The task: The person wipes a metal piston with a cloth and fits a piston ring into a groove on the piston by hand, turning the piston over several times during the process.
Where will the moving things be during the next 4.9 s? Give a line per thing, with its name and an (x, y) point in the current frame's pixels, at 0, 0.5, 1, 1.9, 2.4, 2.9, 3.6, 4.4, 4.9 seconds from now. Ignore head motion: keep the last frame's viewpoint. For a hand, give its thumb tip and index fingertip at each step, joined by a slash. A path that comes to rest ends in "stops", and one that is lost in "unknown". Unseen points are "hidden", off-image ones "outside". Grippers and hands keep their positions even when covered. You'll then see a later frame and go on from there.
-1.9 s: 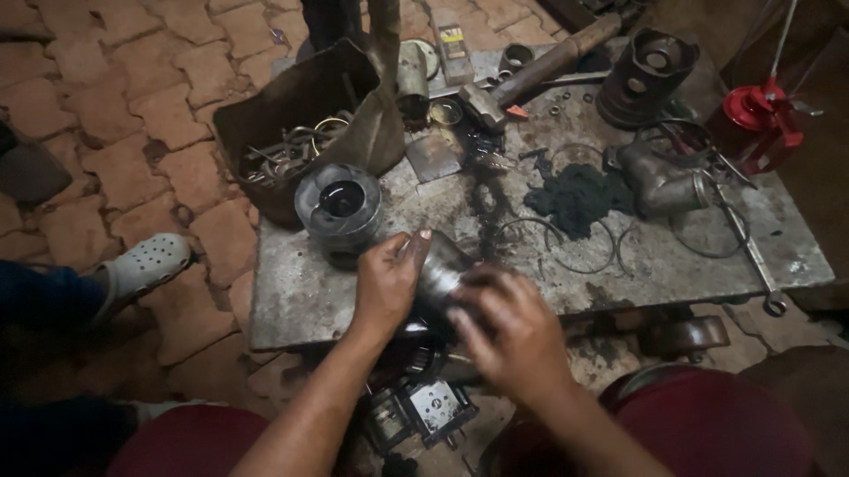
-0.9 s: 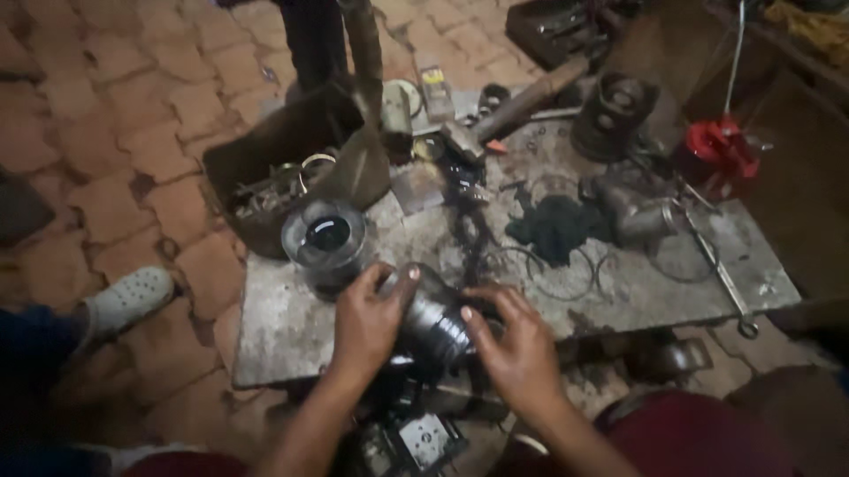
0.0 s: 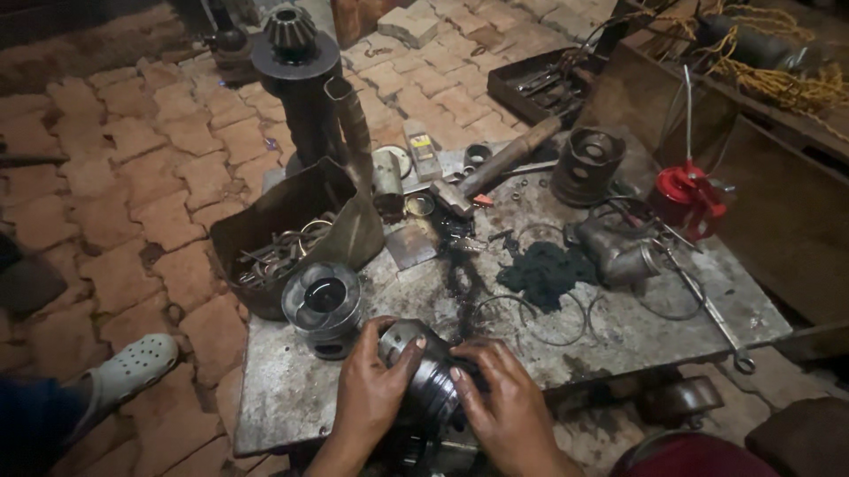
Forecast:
right hand: (456, 377)/(458, 354) (421, 421)/(452, 347) (421, 428)/(452, 347) (418, 437)/(451, 342) (419, 437)/(453, 343) (421, 432)/(453, 344) stops

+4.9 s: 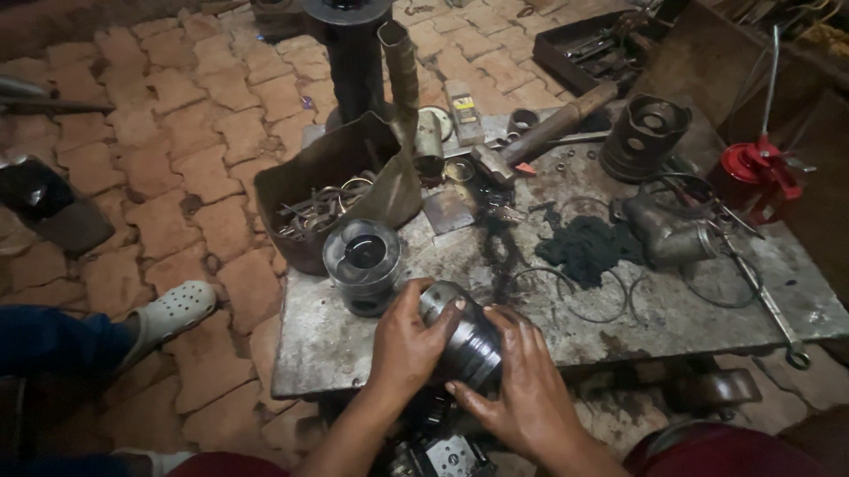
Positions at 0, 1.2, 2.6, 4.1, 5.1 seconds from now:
left hand: (456, 306)/(431, 285) (435, 285)/(427, 313) (433, 283)/(429, 306) stops
right hand: (453, 388)/(489, 308) (501, 341)/(488, 318) (484, 369)/(476, 358) (496, 355)/(488, 342) (510, 344)/(502, 334)

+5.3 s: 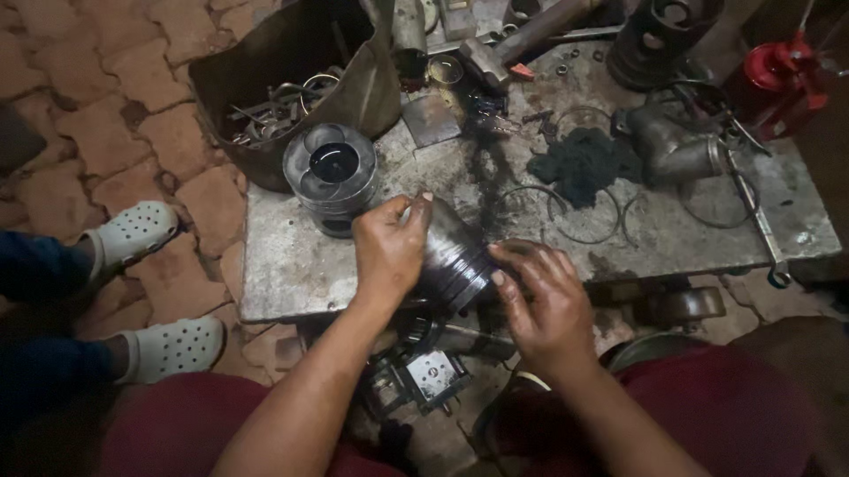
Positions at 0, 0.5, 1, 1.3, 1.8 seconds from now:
right hand: (488, 283)/(485, 258) (480, 296)/(467, 280) (498, 266)/(492, 252) (489, 281)/(484, 265) (494, 267)/(493, 243)

